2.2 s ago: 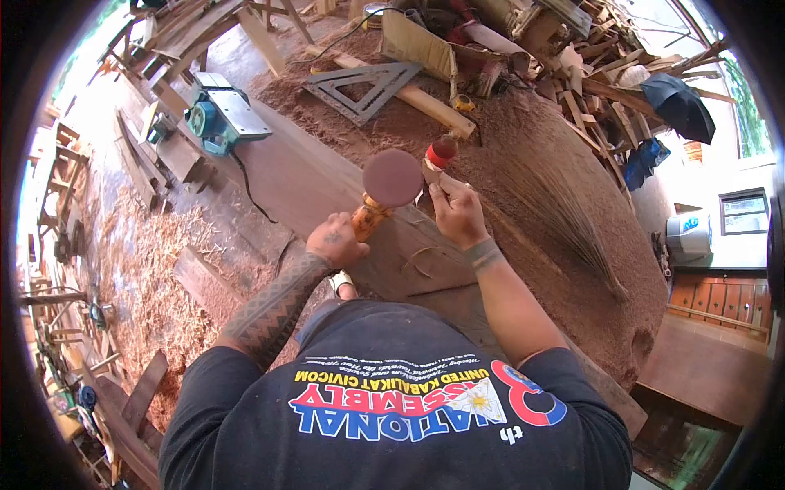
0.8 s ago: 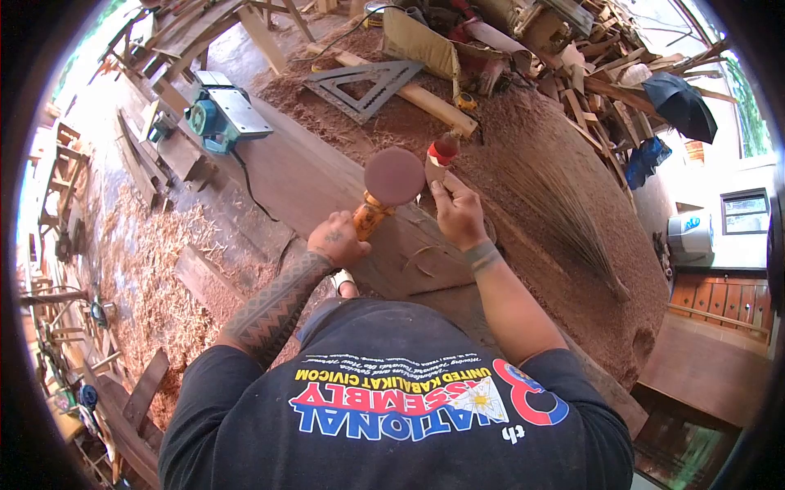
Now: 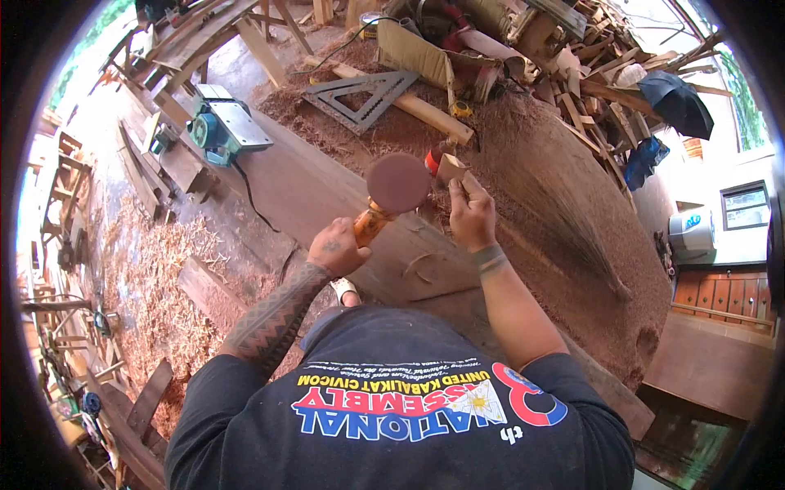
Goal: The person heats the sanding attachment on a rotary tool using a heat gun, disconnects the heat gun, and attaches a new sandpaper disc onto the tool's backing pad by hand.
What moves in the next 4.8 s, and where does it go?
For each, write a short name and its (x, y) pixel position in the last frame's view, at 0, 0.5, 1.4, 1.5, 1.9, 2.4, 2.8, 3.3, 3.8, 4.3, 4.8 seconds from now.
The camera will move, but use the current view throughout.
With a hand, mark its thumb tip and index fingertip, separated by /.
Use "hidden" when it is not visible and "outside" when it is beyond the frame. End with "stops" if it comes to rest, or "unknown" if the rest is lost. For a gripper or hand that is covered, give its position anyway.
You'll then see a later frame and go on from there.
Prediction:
right hand: (456, 181)/(454, 180) (446, 187)/(443, 173) (439, 184)/(439, 169) (436, 183)/(438, 168) (438, 184)/(437, 169) (438, 183)/(434, 169) (437, 181)/(434, 171) (435, 183)/(433, 165) (436, 182)/(434, 178) stops

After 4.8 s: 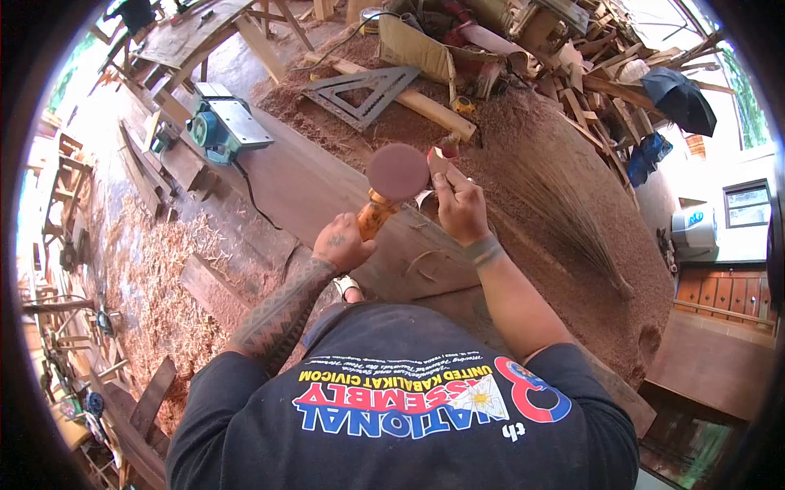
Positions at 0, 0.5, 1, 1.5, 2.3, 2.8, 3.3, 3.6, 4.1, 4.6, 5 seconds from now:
orange angle grinder with sanding disc: (379, 208) (378, 207) (375, 204) (375, 201) (377, 204) (384, 228) (388, 238) stops
folded piece of brown sandpaper: (440, 164) (439, 164) (476, 178) (487, 175) stops
left hand: (369, 242)/(351, 228) (371, 241)/(351, 227) (368, 235)/(349, 223) (372, 232)/(351, 215) (377, 237)/(355, 222) (375, 261)/(360, 241) (373, 271)/(364, 246) (376, 268)/(369, 239) (385, 246)/(380, 214) stops
right hand: (440, 175)/(436, 171) (437, 176)/(433, 158) (465, 197)/(491, 177) (369, 298)/(351, 276) (382, 295)/(377, 273) (436, 266)/(441, 259) (480, 202)/(448, 212) (489, 199)/(442, 203) (488, 198)/(436, 203) stops

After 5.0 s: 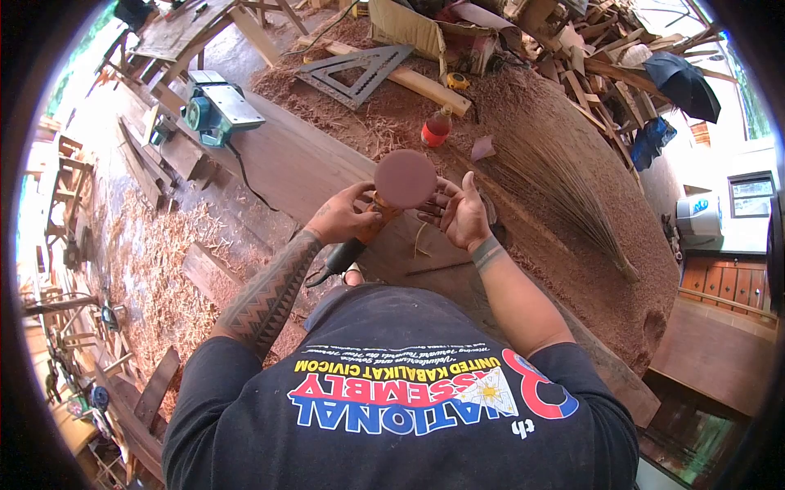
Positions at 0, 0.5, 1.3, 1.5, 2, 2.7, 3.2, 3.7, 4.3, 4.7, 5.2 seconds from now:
left hand: (379, 216)/(375, 184) (381, 217)/(376, 184) (385, 210)/(378, 181) (385, 210)/(379, 183) (385, 223)/(377, 185) (394, 192)/(390, 183) (395, 170)/(389, 173) (398, 168)/(397, 172) (393, 166)/(393, 173) (398, 172)/(392, 175) (394, 167)/(394, 173)
right hand: (476, 170)/(426, 178) (470, 169)/(424, 181) (469, 166)/(424, 180) (470, 167)/(422, 183) (469, 170)/(419, 186) (439, 173)/(417, 177) (422, 173)/(413, 175) (414, 174)/(413, 171) (413, 173)/(414, 172) (412, 175)/(413, 173) (414, 164)/(418, 170)

